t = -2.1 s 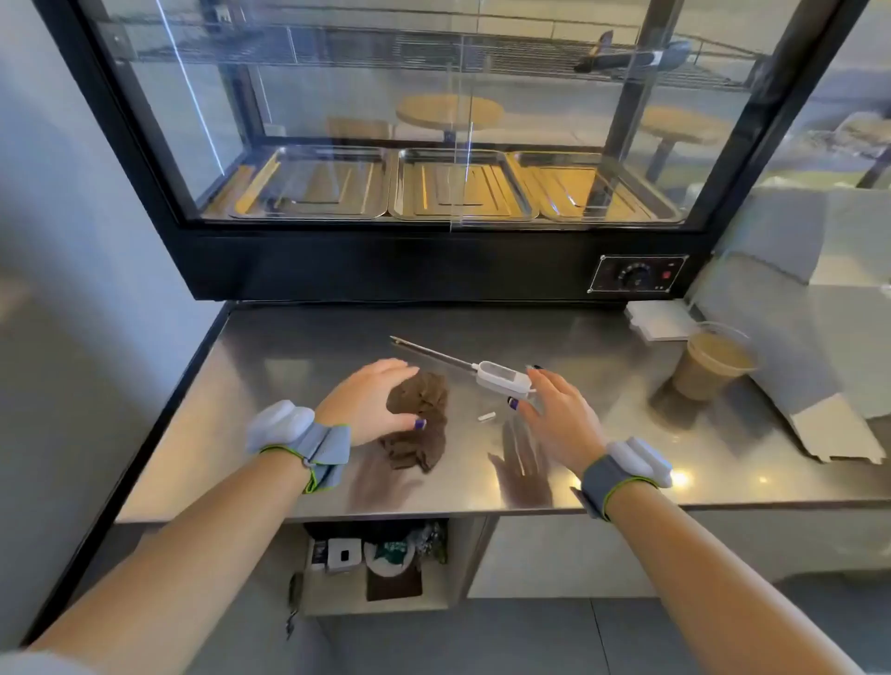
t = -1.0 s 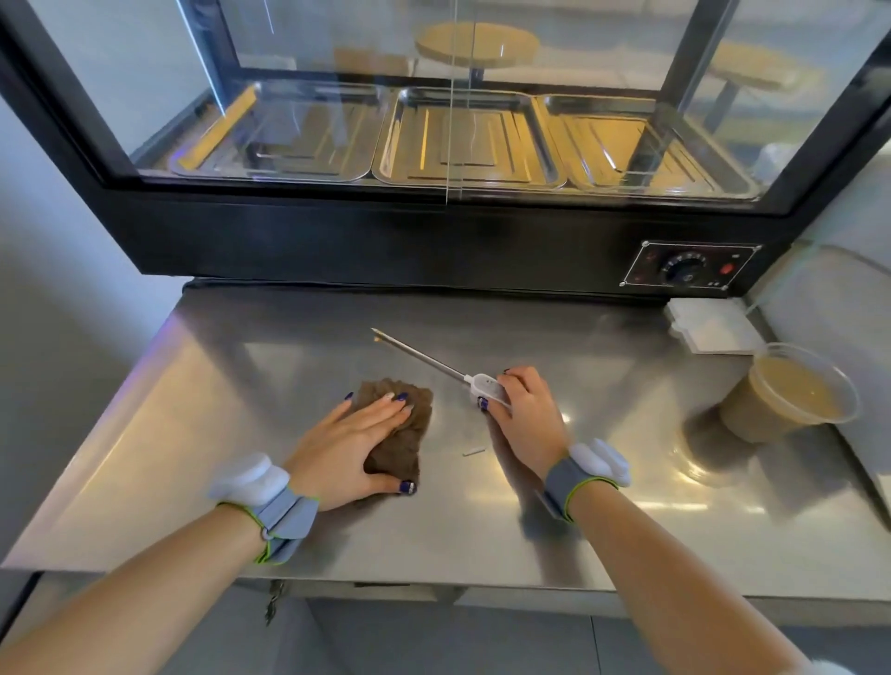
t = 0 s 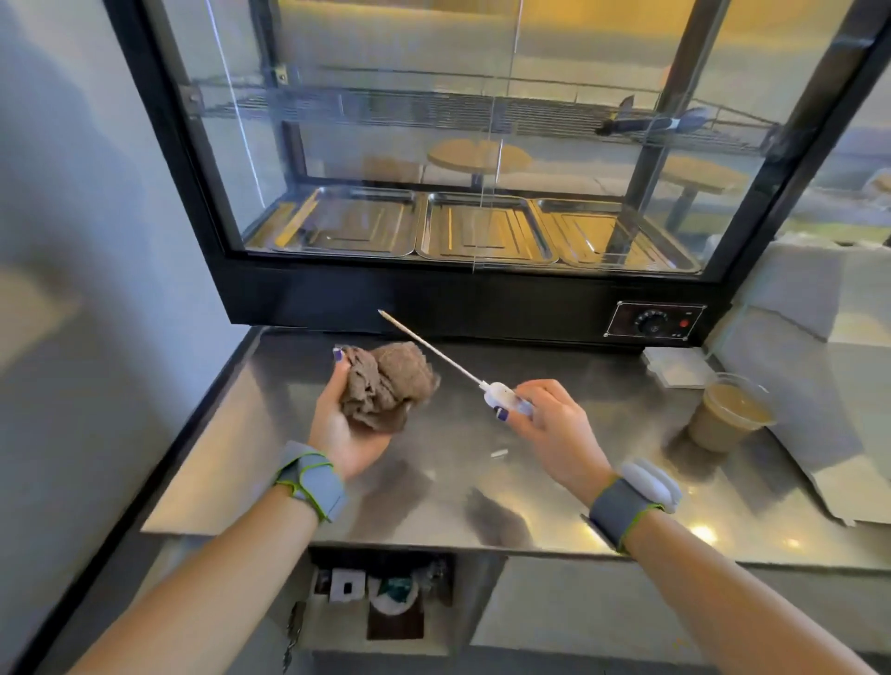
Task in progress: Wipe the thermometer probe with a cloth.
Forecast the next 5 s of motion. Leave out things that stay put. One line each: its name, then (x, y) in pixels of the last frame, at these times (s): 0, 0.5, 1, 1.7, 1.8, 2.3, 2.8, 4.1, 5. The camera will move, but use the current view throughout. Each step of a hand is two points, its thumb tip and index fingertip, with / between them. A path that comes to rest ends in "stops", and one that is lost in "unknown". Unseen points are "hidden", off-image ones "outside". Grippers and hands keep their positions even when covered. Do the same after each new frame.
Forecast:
brown cloth: (386, 384) (381, 371) (357, 331) (268, 311) (275, 308) (379, 312) (360, 307) (300, 314) (391, 373)
white digital probe thermometer: (494, 392) (461, 421) (437, 404) (484, 382) (493, 368) (433, 360) (434, 364) (507, 390) (535, 417)
left hand: (355, 343)/(405, 349) (316, 330)/(398, 329) (339, 295)/(337, 316) (250, 275)/(266, 289) (253, 274)/(276, 284) (341, 275)/(370, 278) (347, 277)/(346, 287) (291, 285)/(300, 293) (408, 385)/(385, 354)
right hand: (503, 408)/(509, 400) (467, 436)/(475, 428) (441, 420)/(454, 407) (490, 396)/(499, 384) (499, 381)/(508, 374) (433, 376)/(448, 363) (438, 379)/(451, 363) (512, 401)/(522, 392) (540, 429)/(547, 431)

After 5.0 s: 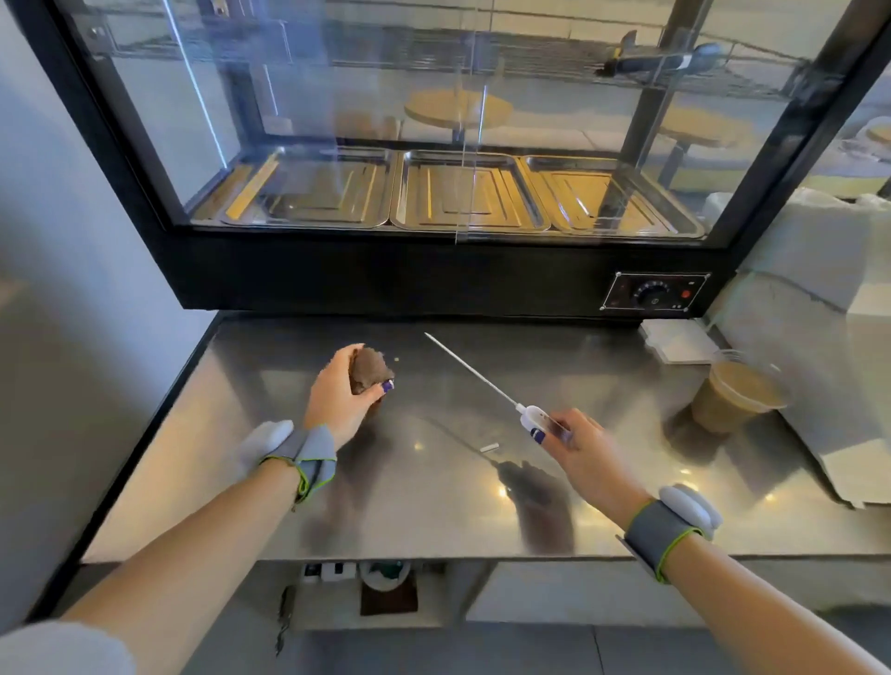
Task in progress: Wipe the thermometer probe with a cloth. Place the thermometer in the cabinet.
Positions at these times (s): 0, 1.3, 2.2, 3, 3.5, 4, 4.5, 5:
brown cloth: (369, 370) (382, 419) stops
white digital probe thermometer: (529, 416) (571, 437) (523, 379) (467, 369) (465, 369) (466, 371) (463, 364) (460, 376)
small white probe cap: (490, 447) hidden (377, 349) (277, 333) (270, 339) (279, 352) (296, 364) (299, 372)
left hand: (389, 384)/(362, 349) (483, 439)/(485, 436) (368, 356)/(382, 349) (265, 335)/(275, 330) (255, 340)/(270, 336) (266, 347)/(283, 345) (283, 353)/(300, 358) (283, 360)/(297, 364)
right hand: (535, 429)/(543, 430) (579, 453)/(579, 441) (530, 395)/(532, 380) (481, 385)/(476, 360) (481, 382)/(478, 356) (479, 381)/(473, 351) (478, 373)/(468, 339) (471, 387)/(463, 352)

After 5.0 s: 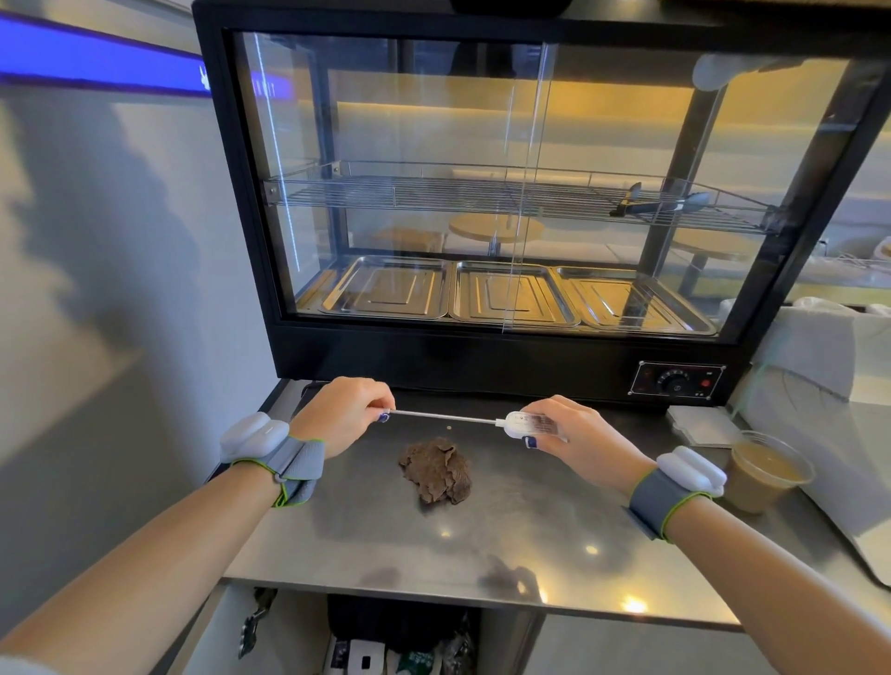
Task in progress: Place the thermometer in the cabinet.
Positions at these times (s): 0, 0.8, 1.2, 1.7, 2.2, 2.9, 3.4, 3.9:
white digital probe thermometer: (512, 423) (480, 521) (458, 634) outside outside outside outside outside
small white probe cap: (394, 411) (342, 505) (314, 634) outside outside outside outside hidden
left hand: (382, 402)/(389, 408) (325, 503)/(340, 502) (298, 630)/(316, 625) outside/(331, 666) outside outside outside outside
right hand: (521, 432)/(514, 405) (505, 539)/(502, 503) (499, 654)/(494, 618) outside outside outside outside outside

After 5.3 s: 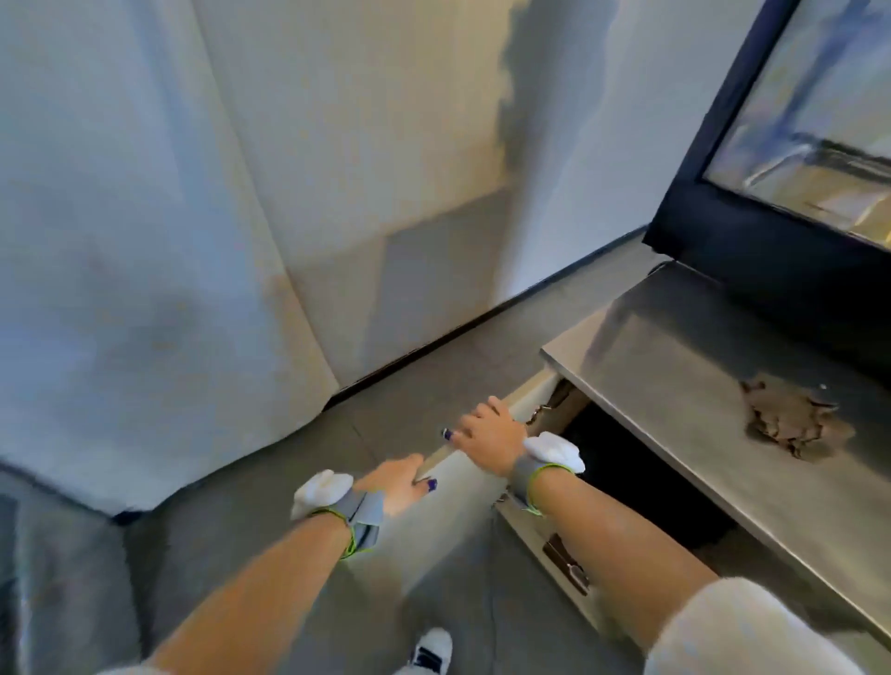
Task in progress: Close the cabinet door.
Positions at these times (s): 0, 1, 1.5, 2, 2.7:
light wood cabinet door: (443, 512) (548, 557) (578, 529) (587, 522) (578, 501)
left hand: (433, 475)/(421, 474) (634, 592)/(590, 610) (709, 567)/(658, 576) (684, 559)/(668, 539) (682, 539)/(682, 513)
right hand: (457, 431)/(462, 433) (596, 493)/(578, 465) (769, 619)/(803, 647) (763, 645)/(753, 616) (755, 609)/(761, 583)

